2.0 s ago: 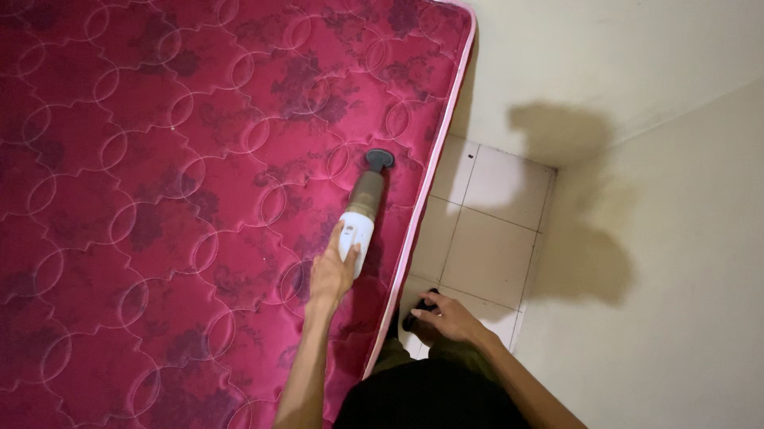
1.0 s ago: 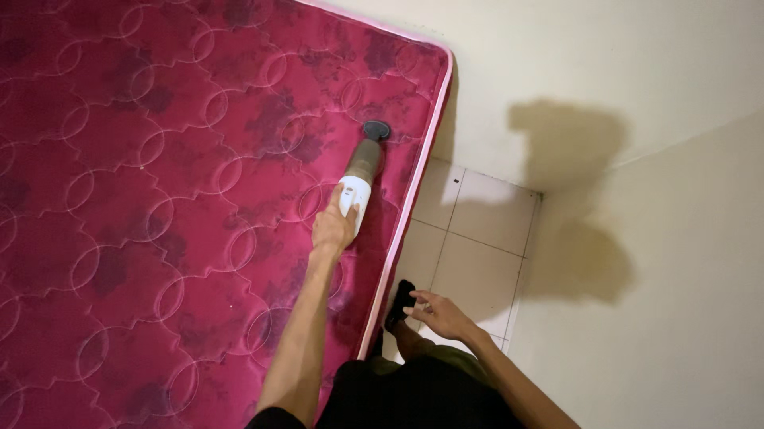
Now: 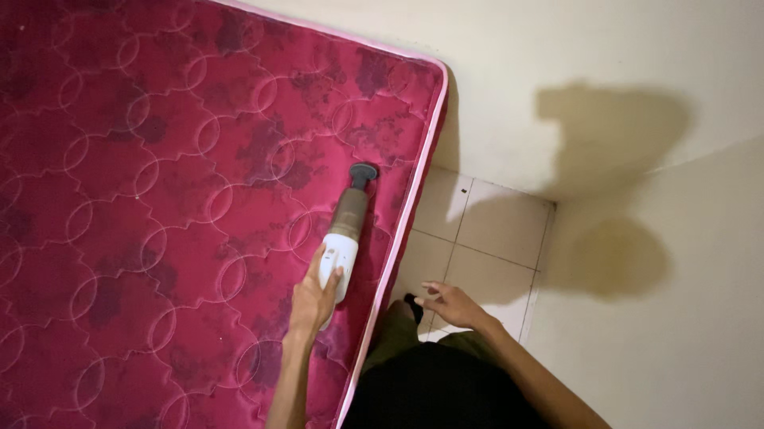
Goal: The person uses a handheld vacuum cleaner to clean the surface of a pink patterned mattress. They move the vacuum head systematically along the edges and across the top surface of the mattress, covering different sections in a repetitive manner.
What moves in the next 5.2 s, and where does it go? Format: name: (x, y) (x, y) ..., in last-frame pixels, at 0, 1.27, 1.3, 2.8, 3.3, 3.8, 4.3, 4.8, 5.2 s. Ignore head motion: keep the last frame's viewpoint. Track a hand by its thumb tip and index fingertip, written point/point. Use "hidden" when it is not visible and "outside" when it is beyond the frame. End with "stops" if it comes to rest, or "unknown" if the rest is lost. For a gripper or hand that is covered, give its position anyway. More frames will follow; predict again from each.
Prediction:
white and grey handheld vacuum cleaner: (343, 236) (387, 174) (388, 170) (393, 134) (376, 195) (356, 244) (370, 223) (387, 174) (397, 143)
left hand: (339, 269)/(320, 244) (385, 204)/(368, 178) (387, 201)/(370, 174) (391, 161)/(372, 136) (372, 226)/(353, 196) (348, 280)/(333, 252) (364, 257)/(347, 227) (384, 204)/(364, 175) (395, 170)/(377, 143)
right hand: (417, 301)/(424, 283) (415, 272)/(424, 244) stops

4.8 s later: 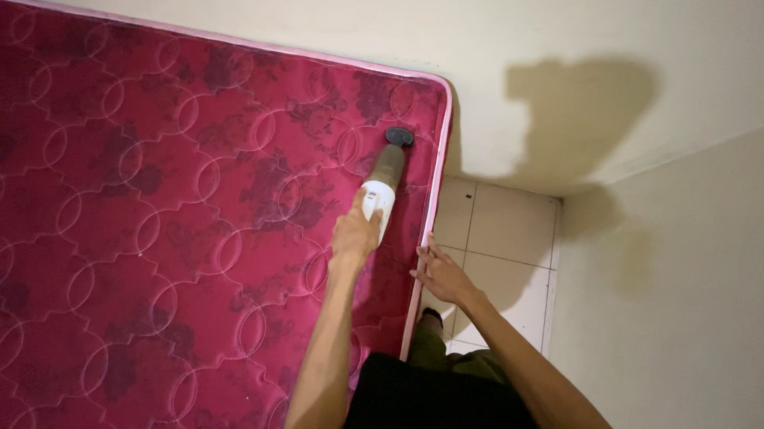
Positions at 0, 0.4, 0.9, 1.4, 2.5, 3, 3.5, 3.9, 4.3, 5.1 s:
white and grey handheld vacuum cleaner: (381, 184) (388, 152) (396, 128) (402, 114) (383, 197) (375, 240) (372, 255) (381, 237) (389, 207) (403, 148)
left hand: (380, 212)/(358, 186) (388, 179)/(369, 154) (396, 150)/(376, 127) (405, 134)/(384, 112) (381, 228)/(362, 201) (369, 273)/(351, 243) (368, 290)/(350, 259) (379, 270)/(359, 241) (388, 238)/(367, 210) (404, 173)/(383, 148)

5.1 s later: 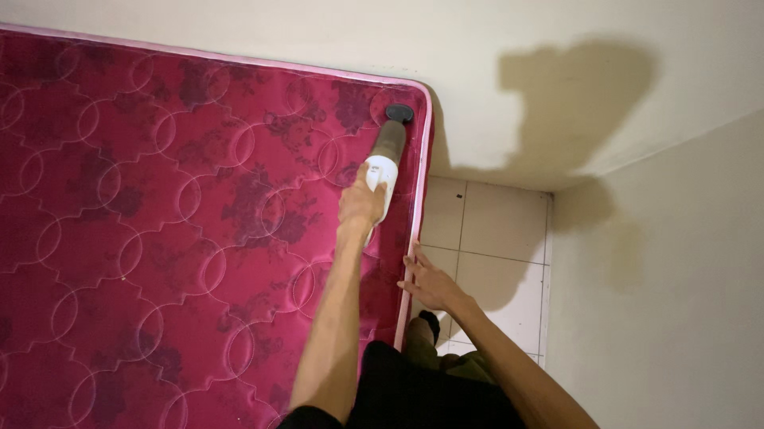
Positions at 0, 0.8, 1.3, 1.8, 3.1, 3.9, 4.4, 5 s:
white and grey handheld vacuum cleaner: (382, 160) (380, 133) (375, 163) (368, 205) (364, 239) (377, 175) (375, 142) (370, 121)
left hand: (384, 185)/(362, 160) (381, 154)/(361, 134) (377, 188)/(355, 163) (368, 234)/(347, 208) (366, 273)/(344, 244) (378, 201)/(357, 178) (376, 168)/(357, 146) (372, 142)/(352, 122)
right hand: (401, 284)/(408, 255) (408, 293)/(415, 270) (418, 287)/(424, 265) (416, 286)/(422, 266) (419, 290)/(425, 272) (421, 287)/(427, 270) stops

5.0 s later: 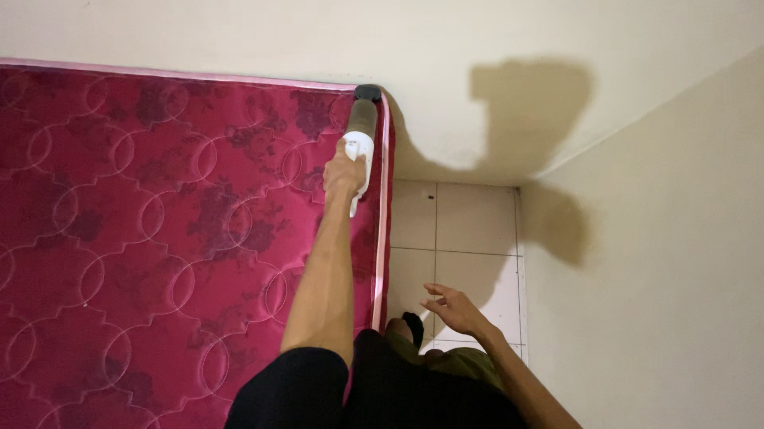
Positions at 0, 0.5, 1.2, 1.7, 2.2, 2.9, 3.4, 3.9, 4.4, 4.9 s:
white and grey handheld vacuum cleaner: (358, 136) (368, 174) (357, 252) (355, 285) (366, 248) (370, 185) (370, 152) (361, 130) (363, 163) (362, 221)
left hand: (362, 158)/(340, 138) (371, 201)/(348, 178) (356, 285)/(334, 257) (351, 320)/(331, 290) (364, 280)/(342, 251) (369, 215)/(348, 193) (372, 175)/(349, 154) (365, 151)/(343, 134) (362, 191)/(340, 172) (364, 252)/(338, 230)

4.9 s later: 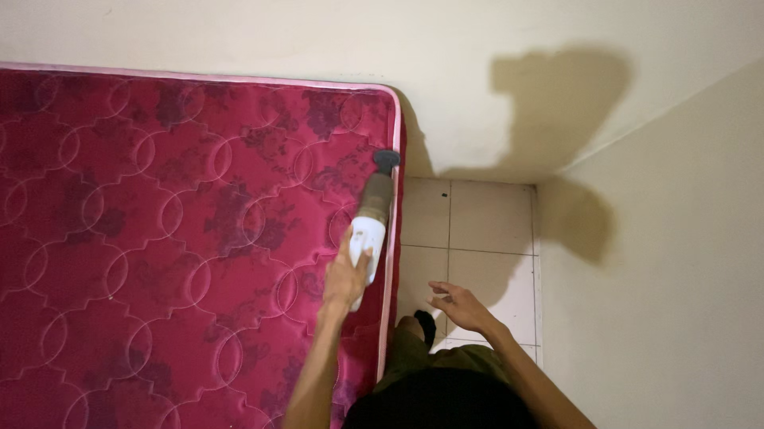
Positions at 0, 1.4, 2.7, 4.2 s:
white and grey handheld vacuum cleaner: (369, 220) (367, 239) (371, 169) (461, 207)
left hand: (370, 251)/(345, 229) (368, 270)/(346, 245) (375, 192)/(351, 172) (453, 228)/(487, 236)
right hand: (428, 299)/(432, 283) (430, 299)/(433, 282) (435, 287)/(439, 274) (481, 248)/(485, 217)

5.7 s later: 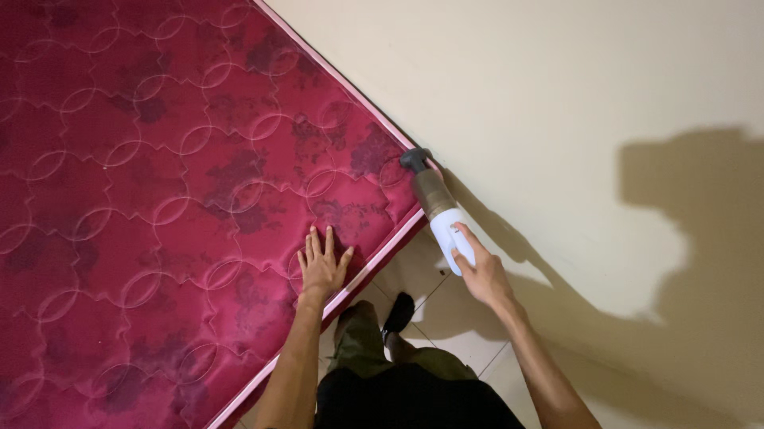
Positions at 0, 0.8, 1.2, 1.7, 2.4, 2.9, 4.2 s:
white and grey handheld vacuum cleaner: (445, 213) (470, 226) (461, 206) (438, 185) (393, 141) (381, 126) (465, 206)
left hand: (351, 251)/(326, 226) (355, 251)/(327, 228) (359, 244)/(323, 220) (349, 235)/(316, 211) (353, 232)/(318, 209) (357, 231)/(323, 209) (348, 224)/(313, 202)
right hand: (454, 252)/(459, 223) (488, 262)/(489, 235) (477, 238)/(477, 213) (454, 216)/(454, 192) (406, 168)/(407, 146) (394, 151)/(394, 126) (481, 240)/(483, 215)

